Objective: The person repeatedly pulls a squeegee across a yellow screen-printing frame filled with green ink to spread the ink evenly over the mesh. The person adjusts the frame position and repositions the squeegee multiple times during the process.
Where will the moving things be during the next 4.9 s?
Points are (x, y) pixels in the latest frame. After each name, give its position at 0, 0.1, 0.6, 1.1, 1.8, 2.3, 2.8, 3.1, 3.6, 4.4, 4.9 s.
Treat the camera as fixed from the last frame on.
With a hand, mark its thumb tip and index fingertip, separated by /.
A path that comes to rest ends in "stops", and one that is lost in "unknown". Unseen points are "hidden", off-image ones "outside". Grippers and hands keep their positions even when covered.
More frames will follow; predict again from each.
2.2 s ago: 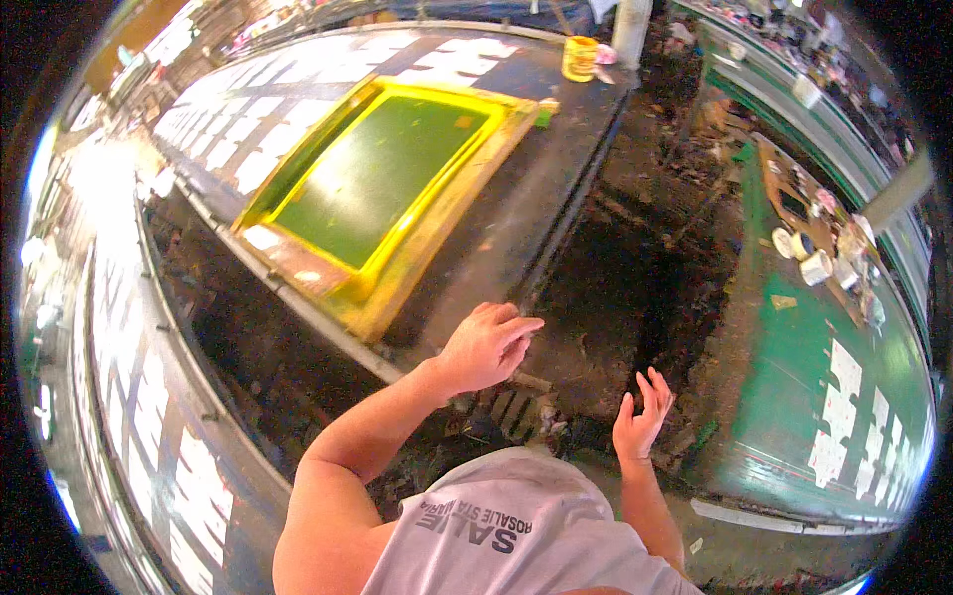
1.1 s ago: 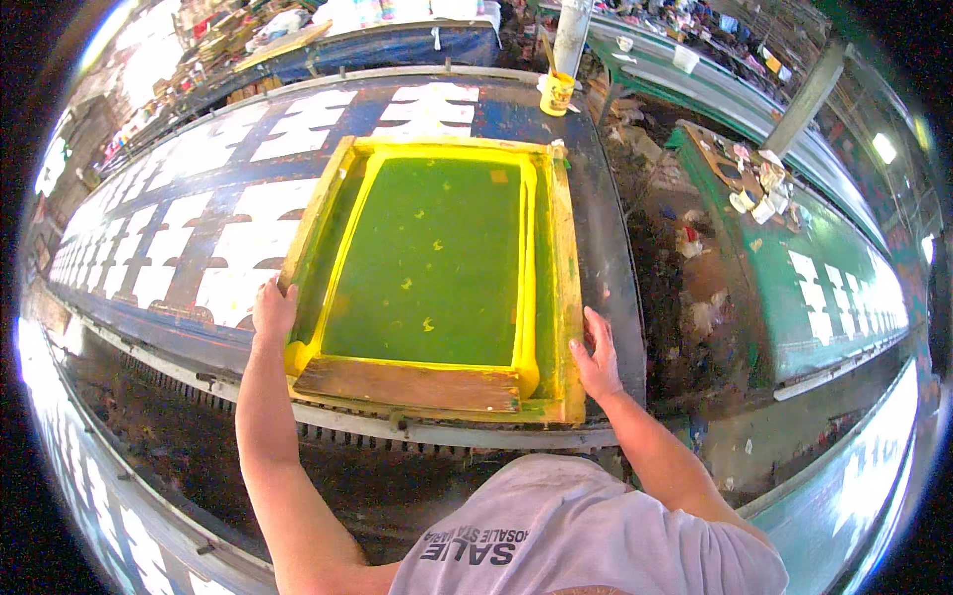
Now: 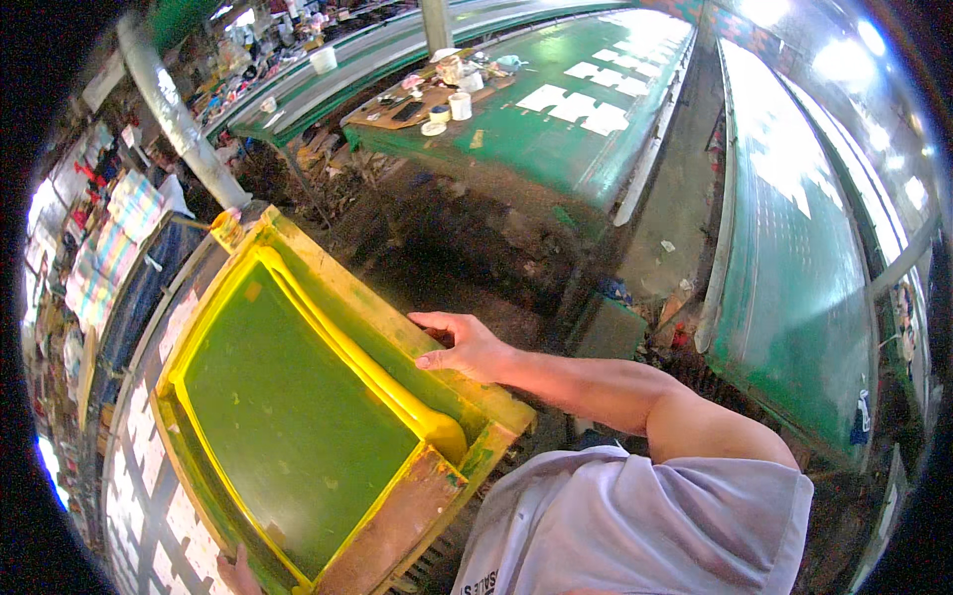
wooden screen-printing frame with green mesh: (305, 416) (294, 411) (257, 409) (259, 357) (296, 229) (341, 212) (364, 229) (365, 229) (368, 231) (374, 230) (384, 249)
wooden squeegee: (395, 528) (392, 527) (364, 531) (332, 533) (394, 348) (451, 299) (475, 295) (475, 285) (483, 291) (509, 288) (488, 316)
left hand: (243, 540)/(232, 551) (239, 541)/(227, 554) (208, 508)/(194, 512) (179, 465)/(172, 460) (205, 391)/(185, 389) (271, 358)/(250, 354) (293, 366)/(274, 371) (295, 364)/(277, 364) (302, 368)/(270, 389) (268, 386)/(255, 384) (282, 389)/(269, 391)
right hand: (415, 368)/(408, 322) (411, 372)/(405, 321) (389, 381)/(386, 321) (386, 390)/(397, 320) (453, 130)/(443, 125) (498, 115)/(490, 113) (514, 130)/(504, 134) (517, 125)/(503, 132) (516, 126)/(504, 131) (535, 91)/(521, 107) (518, 126)/(512, 140)

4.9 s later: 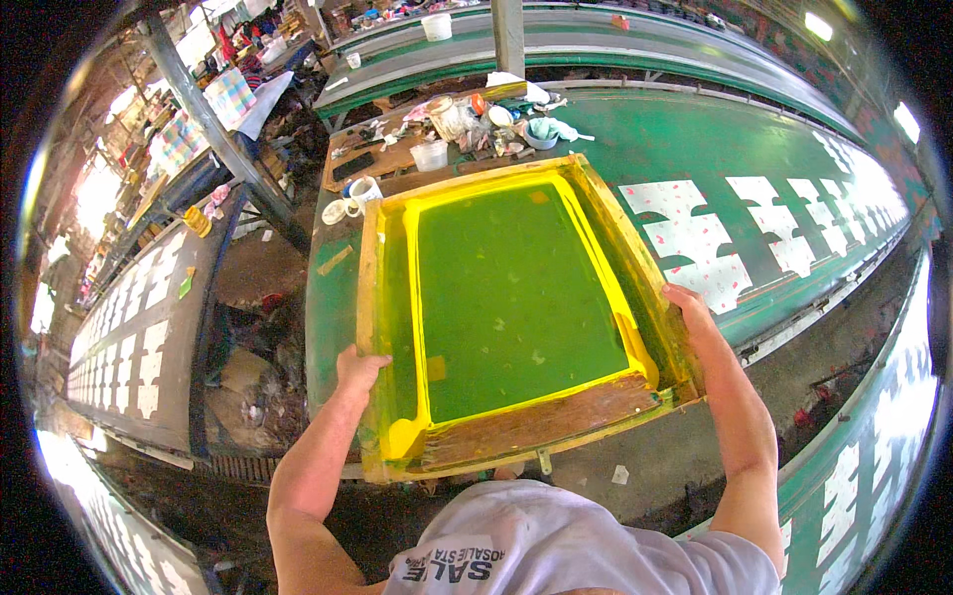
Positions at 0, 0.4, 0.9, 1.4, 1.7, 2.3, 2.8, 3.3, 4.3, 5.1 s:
wooden screen-printing frame with green mesh: (515, 300) (507, 293) (507, 286) (507, 281) (510, 286) (511, 291) (469, 313) (464, 300) (486, 283) (483, 295)
wooden squeegee: (542, 424) (539, 412) (540, 407) (534, 390) (534, 393) (559, 415) (506, 442) (490, 425) (504, 402) (510, 409)
left hand: (384, 358)/(373, 349) (388, 353)/(380, 342) (386, 340)/(379, 329) (391, 326)/(373, 320) (393, 325)/(381, 315) (396, 354)/(386, 345) (347, 377)/(340, 366) (348, 355)/(340, 345) (366, 328)/(360, 321) (368, 346)/(341, 337)
right hand: (665, 286)/(657, 285) (654, 277)/(647, 277) (661, 274)/(654, 273) (651, 267)/(646, 269) (647, 270)/(641, 268) (667, 265)/(656, 266) (633, 290)/(623, 289) (622, 285)/(611, 292) (640, 274)/(634, 273) (627, 282)/(618, 279)

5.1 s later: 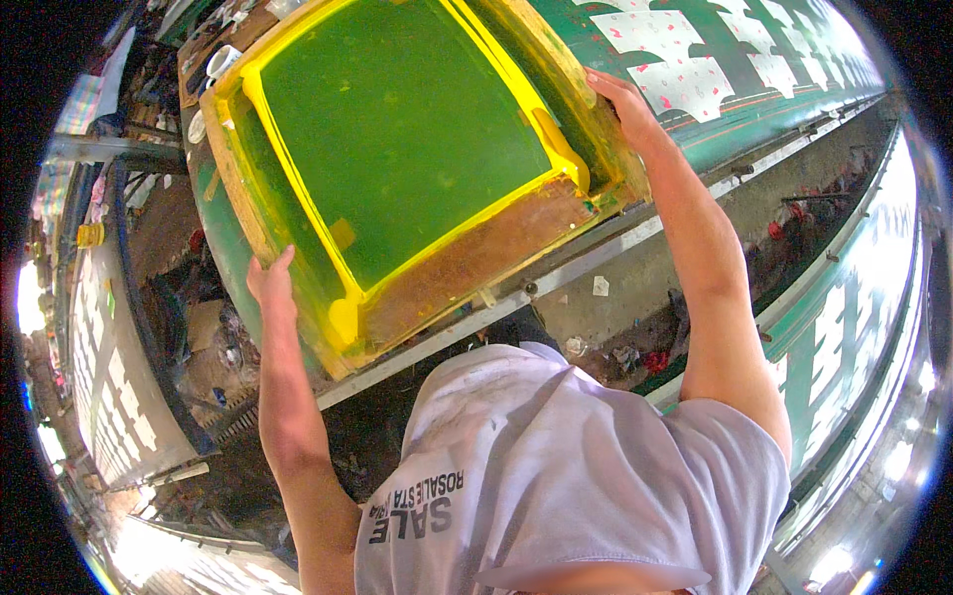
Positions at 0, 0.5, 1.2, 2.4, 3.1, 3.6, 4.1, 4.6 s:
wooden screen-printing frame with green mesh: (399, 131) (412, 118) (420, 124) (410, 123) (419, 131) (417, 127) (422, 130) (426, 118)
wooden squeegee: (474, 262) (493, 266) (500, 260) (497, 238) (379, 31) (371, 16) (430, 113) (494, 237)
left hand: (291, 245)/(263, 248) (303, 241)/(278, 242) (316, 243)/(281, 249) (304, 210)/(282, 211) (287, 216)/(278, 235) (287, 218)/(276, 237) (288, 204)/(274, 219) (290, 199)/(274, 227)
right hand: (591, 77)/(576, 73) (619, 84)/(602, 78) (588, 157)/(581, 122) (509, 247)/(477, 231) (386, 32)/(363, 32) (369, 16)/(359, 16) (437, 118)/(426, 118) (496, 251)/(488, 240)

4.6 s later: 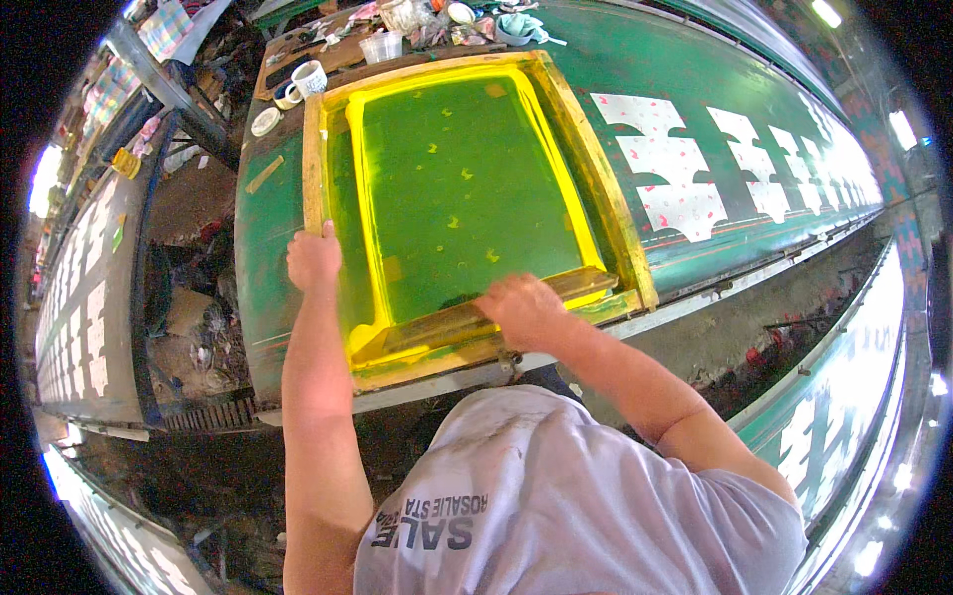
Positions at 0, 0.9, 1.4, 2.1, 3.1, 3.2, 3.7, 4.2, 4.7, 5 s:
wooden screen-printing frame with green mesh: (465, 193) (465, 192) (505, 169) (653, 158) (647, 175) (646, 172) (659, 161) (654, 166) (644, 164) (643, 170)
wooden squeegee: (499, 309) (501, 341) (536, 323) (686, 281) (706, 265) (703, 260) (706, 263) (654, 146) (602, 79) (609, 84)
left hand: (329, 221)/(304, 241) (325, 245)/(293, 251) (332, 223)/(318, 224) (539, 178)/(516, 178) (560, 195)/(536, 189) (559, 194)/(533, 186) (574, 183)/(554, 183) (571, 183)/(549, 184) (570, 189)/(544, 177) (563, 192)/(538, 179)
right hand: (498, 321)/(493, 310) (613, 238)/(621, 198) (649, 211)/(652, 169) (738, 212)/(741, 183) (728, 269)/(713, 254) (724, 266)/(709, 251) (721, 267)/(703, 255) (663, 150)/(644, 137) (617, 78)/(604, 67) (620, 88)/(614, 80)

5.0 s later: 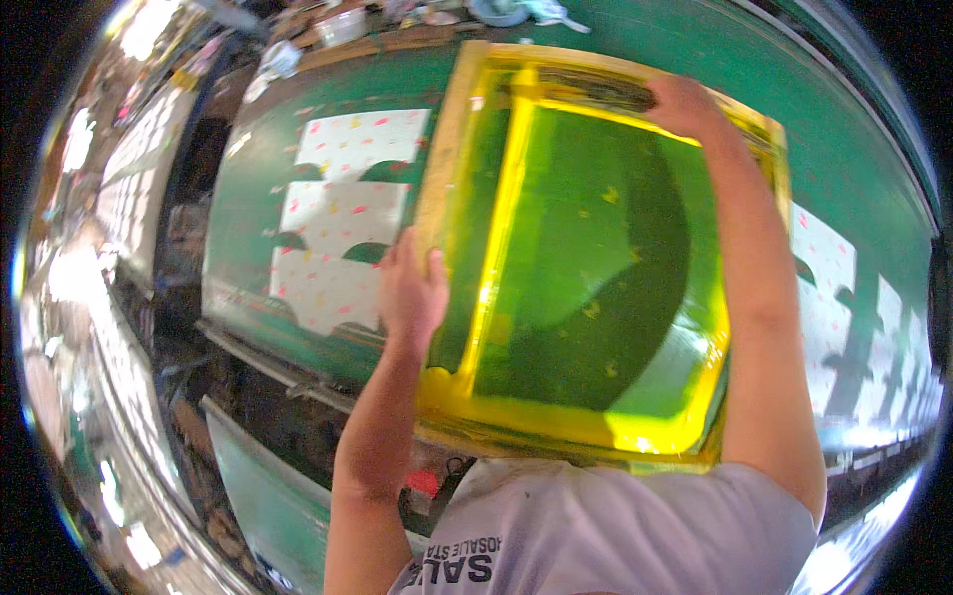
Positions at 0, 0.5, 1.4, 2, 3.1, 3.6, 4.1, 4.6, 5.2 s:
wooden screen-printing frame with green mesh: (603, 256) (605, 274) (611, 245) (629, 266) (796, 314) (815, 323) (781, 308) (803, 331) (803, 335)
wooden squeegee: (640, 101) (635, 284) (583, 454) (573, 438) (741, 450) (765, 455) (782, 460) (781, 449) (812, 352)
left hand: (434, 253)/(408, 227) (440, 242)/(414, 218) (436, 232)/(401, 237) (431, 245)/(401, 237) (643, 283)/(629, 272) (692, 306)/(675, 298) (695, 302)/(674, 293) (723, 305)/(704, 274) (730, 308)/(717, 290)
right hand: (650, 113)/(651, 98) (640, 296)/(631, 280) (600, 470)/(617, 439) (729, 387)/(760, 354) (830, 404)/(846, 379) (839, 403)/(856, 382) (783, 479)/(790, 456) (779, 460)/(783, 439) (813, 361)/(808, 341)

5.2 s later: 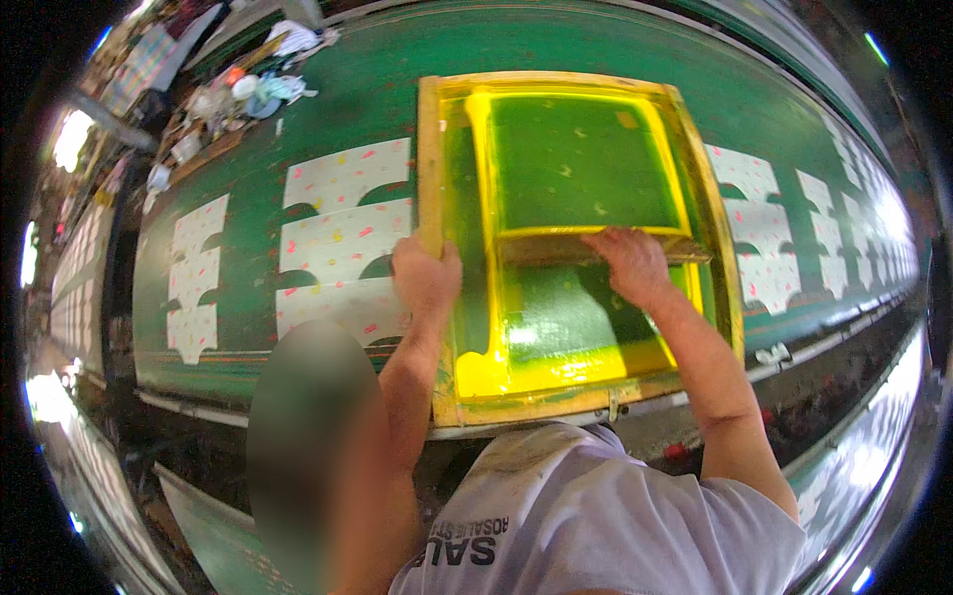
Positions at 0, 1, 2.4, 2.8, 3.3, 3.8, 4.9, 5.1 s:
wooden screen-printing frame with green mesh: (573, 235) (570, 234) (570, 223) (597, 222) (598, 222) (678, 215) (720, 223) (725, 227)
wooden squeegee: (603, 248) (579, 110) (606, 379) (603, 379) (606, 379) (693, 355) (772, 341) (771, 343)
left hand: (447, 243)/(428, 233) (433, 247)/(413, 249) (429, 236)/(396, 248) (421, 237)/(392, 250) (417, 255)/(397, 259) (503, 227)/(486, 227) (657, 237)/(637, 238) (661, 235)/(639, 236)
right hand: (612, 258)/(588, 239) (571, 121)/(566, 111) (642, 391)/(644, 360) (703, 305)/(723, 270) (718, 298)/(727, 262) (773, 281)/(776, 250) (807, 296)/(814, 273) (790, 356)/(786, 334)

